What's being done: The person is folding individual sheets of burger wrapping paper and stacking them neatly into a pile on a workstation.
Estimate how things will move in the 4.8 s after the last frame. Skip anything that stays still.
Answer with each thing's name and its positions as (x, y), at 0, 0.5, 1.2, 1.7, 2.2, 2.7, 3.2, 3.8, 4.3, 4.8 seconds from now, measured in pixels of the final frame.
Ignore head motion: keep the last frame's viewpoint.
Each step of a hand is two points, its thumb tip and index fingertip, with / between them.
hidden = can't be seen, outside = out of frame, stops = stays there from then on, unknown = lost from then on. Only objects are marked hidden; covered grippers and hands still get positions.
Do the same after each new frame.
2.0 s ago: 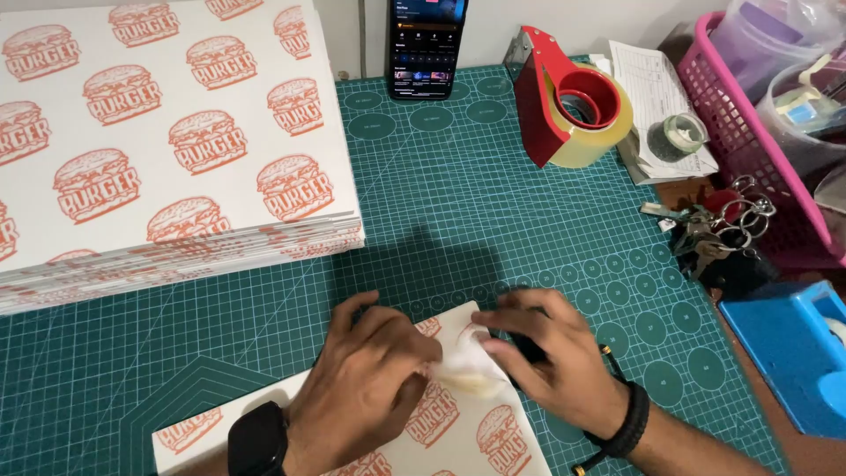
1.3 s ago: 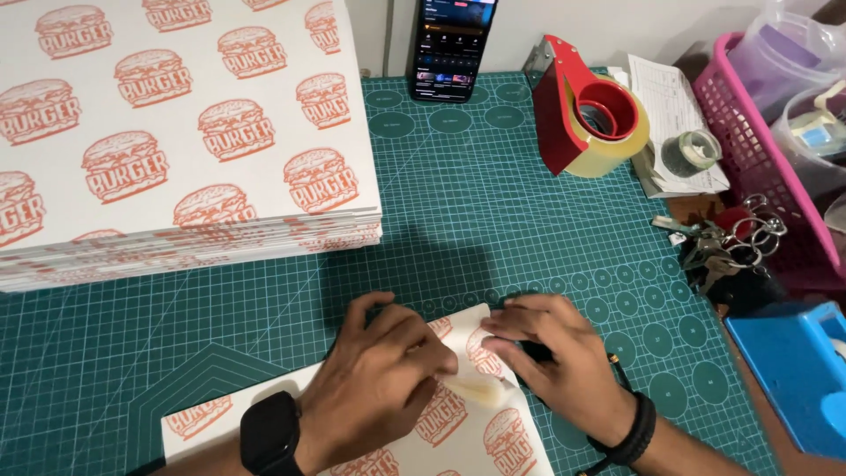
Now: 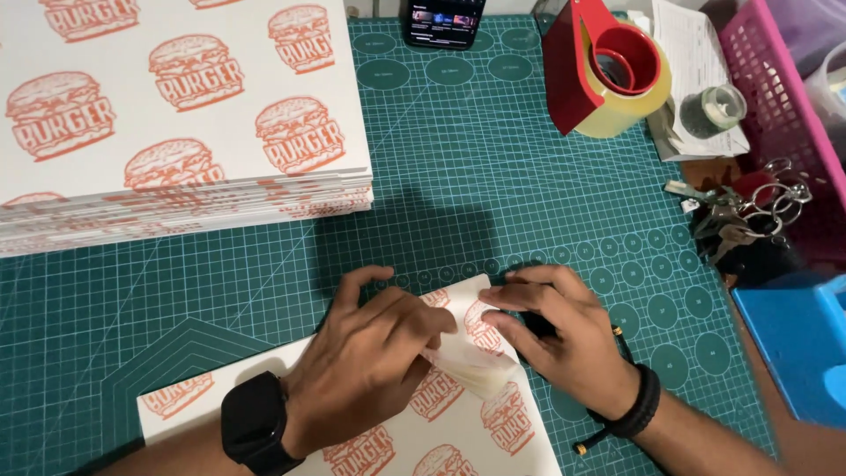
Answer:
batch of burger-print wrapping sheets: (410, 426) (401, 426) (398, 428) (397, 428) (399, 432) (398, 434) (400, 437) (406, 435) (418, 407) (420, 419)
left hand: (430, 341)/(448, 330) (427, 342)/(442, 354) (435, 348)/(441, 347) (419, 342)/(445, 347) (427, 341)/(445, 354) (427, 338)/(449, 350) (436, 339)/(446, 345) (430, 348)/(448, 345) (433, 342)/(450, 344) (441, 358)/(471, 365)
right hand: (491, 323)/(490, 295) (494, 321)/(499, 285) (496, 327)/(498, 304) (492, 315)/(494, 288) (499, 331)/(519, 290) (501, 338)/(535, 305) (490, 318)/(500, 279) (504, 335)/(504, 324) (508, 377)/(513, 342) (509, 407)/(527, 318)

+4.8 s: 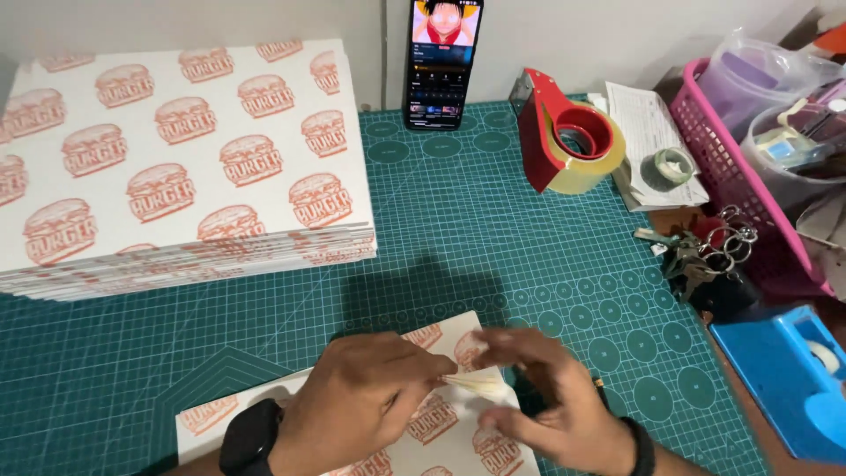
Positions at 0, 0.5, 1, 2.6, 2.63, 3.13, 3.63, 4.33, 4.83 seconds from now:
batch of burger-print wrapping sheets: (416, 439) (404, 429) (357, 388) outside outside (18, 414) (65, 405) stops
batch of burger-print wrapping sheets: hidden hidden hidden (391, 456) (391, 456) (391, 456) (391, 456) (391, 456) (416, 430)
left hand: (425, 370)/(449, 376) (434, 388)/(438, 332) outside outside outside outside unknown
right hand: (485, 415)/(497, 337) (494, 408)/(461, 407) (498, 382)/(473, 371) (87, 378)/(124, 332) (87, 374)/(120, 331) (281, 355)/(277, 314) (514, 311)/(521, 293) (505, 340)/(516, 291) (464, 354)/(466, 316)

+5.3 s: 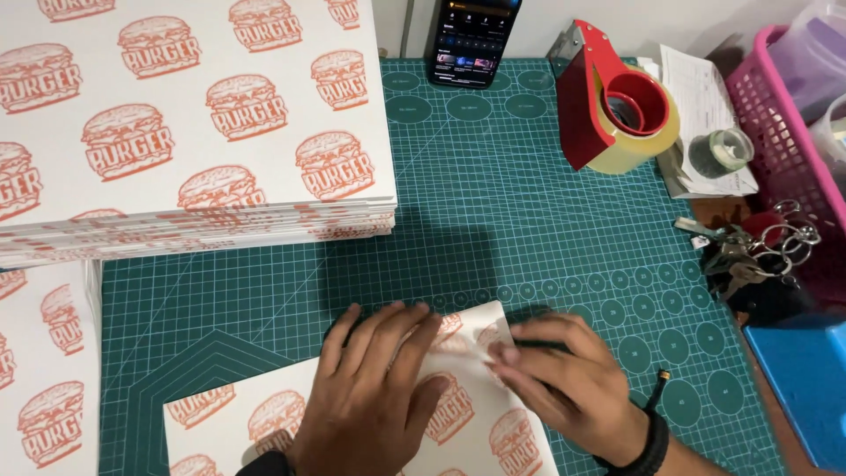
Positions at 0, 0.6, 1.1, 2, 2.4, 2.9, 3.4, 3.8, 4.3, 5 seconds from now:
batch of burger-print wrapping sheets: (423, 426) (417, 441) (417, 444) (410, 447) (410, 444) (411, 446) (420, 421) (423, 414) (426, 412) (427, 405)
left hand: (443, 374)/(435, 333) (406, 374)/(420, 387) (416, 374)/(427, 387) (420, 381)/(427, 383) (406, 385)/(424, 383) (421, 379)/(425, 383) (418, 379)/(425, 388) (426, 382)/(429, 388) (421, 377)/(432, 385) (432, 380)/(429, 388)
right hand: (495, 372)/(508, 349) (520, 353)/(525, 333) (520, 348)/(525, 329) (517, 348)/(525, 330) (521, 347)/(529, 329) (516, 343)/(518, 321) (532, 353)/(532, 337) (509, 346)/(516, 331) (502, 346)/(505, 322) (506, 356)/(509, 336)

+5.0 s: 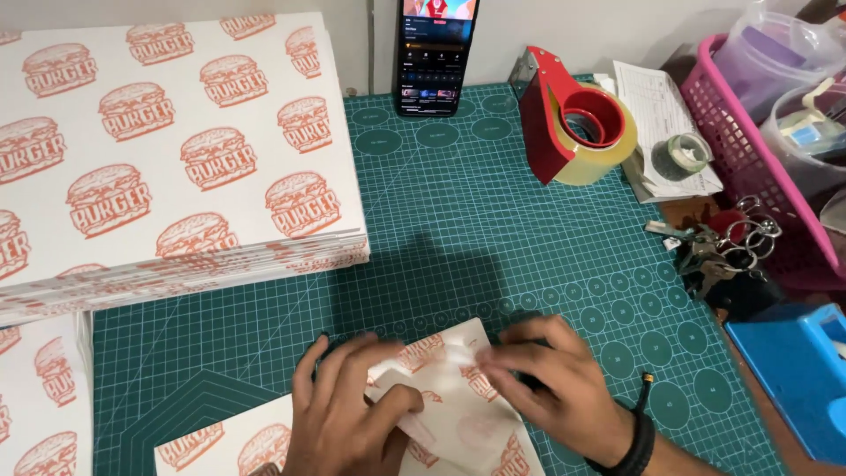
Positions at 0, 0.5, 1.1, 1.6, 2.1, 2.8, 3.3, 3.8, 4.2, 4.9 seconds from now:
right hand: (487, 373)/(487, 354) (485, 370)/(482, 346) (485, 372)/(486, 351) (483, 366)/(484, 343) (483, 367)/(481, 343) (490, 378)/(486, 363) (488, 374)/(489, 355) (484, 370)/(488, 341) (480, 369)/(484, 334) (484, 367)/(483, 347)

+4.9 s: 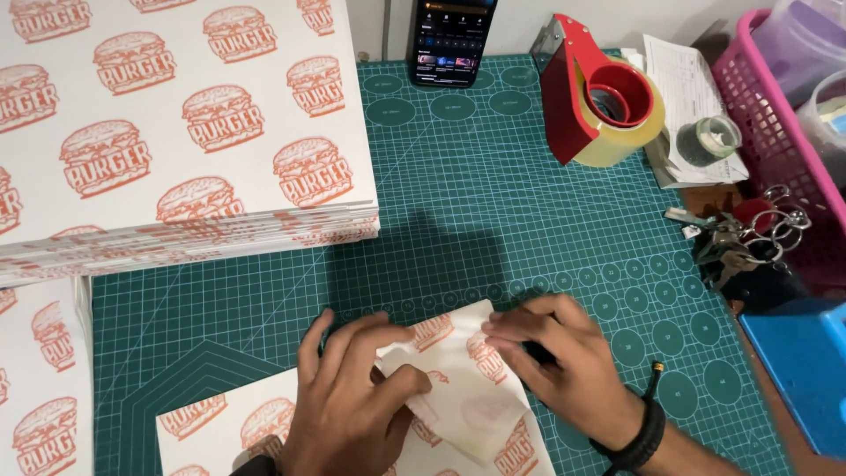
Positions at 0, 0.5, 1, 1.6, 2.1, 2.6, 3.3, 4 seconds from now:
batch of burger-print wrapping sheets: (423, 416) (423, 416) (422, 417) (421, 417) (423, 423) (413, 442) (421, 409) (422, 408)
left hand: (413, 388)/(419, 388) (404, 377)/(415, 394) (398, 383)/(411, 385) (399, 380)/(406, 388) (392, 391)/(408, 388) (398, 396)/(412, 390) (413, 389)/(414, 392) (409, 385)/(413, 393)
right hand: (492, 349)/(493, 328) (490, 346)/(493, 315) (493, 346)/(495, 312) (493, 345)/(495, 311) (507, 356)/(508, 336) (494, 360)/(496, 345) (499, 360)/(495, 348) (503, 368)/(507, 353)

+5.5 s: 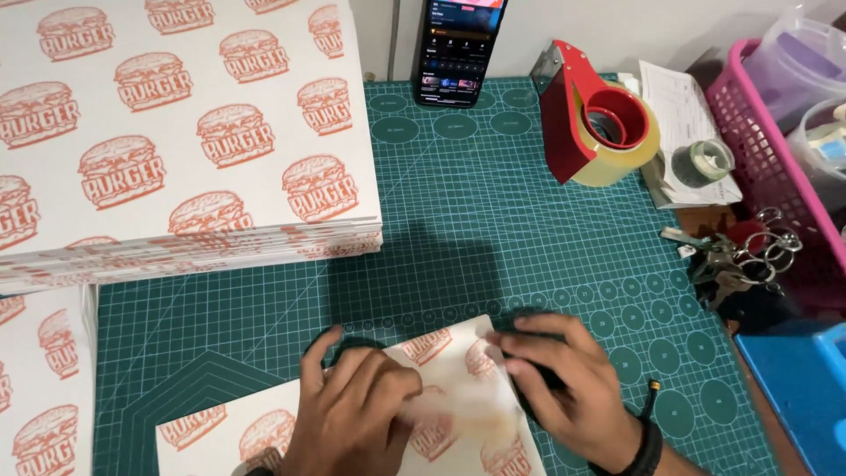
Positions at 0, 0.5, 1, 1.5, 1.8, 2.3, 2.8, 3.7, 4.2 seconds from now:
batch of burger-print wrapping sheets: (420, 426) (424, 425) (431, 421) (442, 406) (443, 404) (441, 404) (435, 409) (434, 415) (433, 418)
left hand: (409, 395)/(416, 395) (413, 400)/(417, 403) (410, 393)/(417, 412) (422, 404)/(424, 403) (423, 384)/(427, 382) (423, 385)/(419, 413) (412, 403)/(411, 406) (412, 391)/(424, 405) (405, 398)/(418, 410)
right hand: (511, 367)/(505, 352) (501, 377)/(499, 364) (492, 363)/(490, 342) (496, 363)/(492, 328) (500, 365)/(494, 346) (494, 359)/(492, 330) (502, 361)/(496, 333) (496, 366)/(489, 343) (491, 362)/(488, 335)

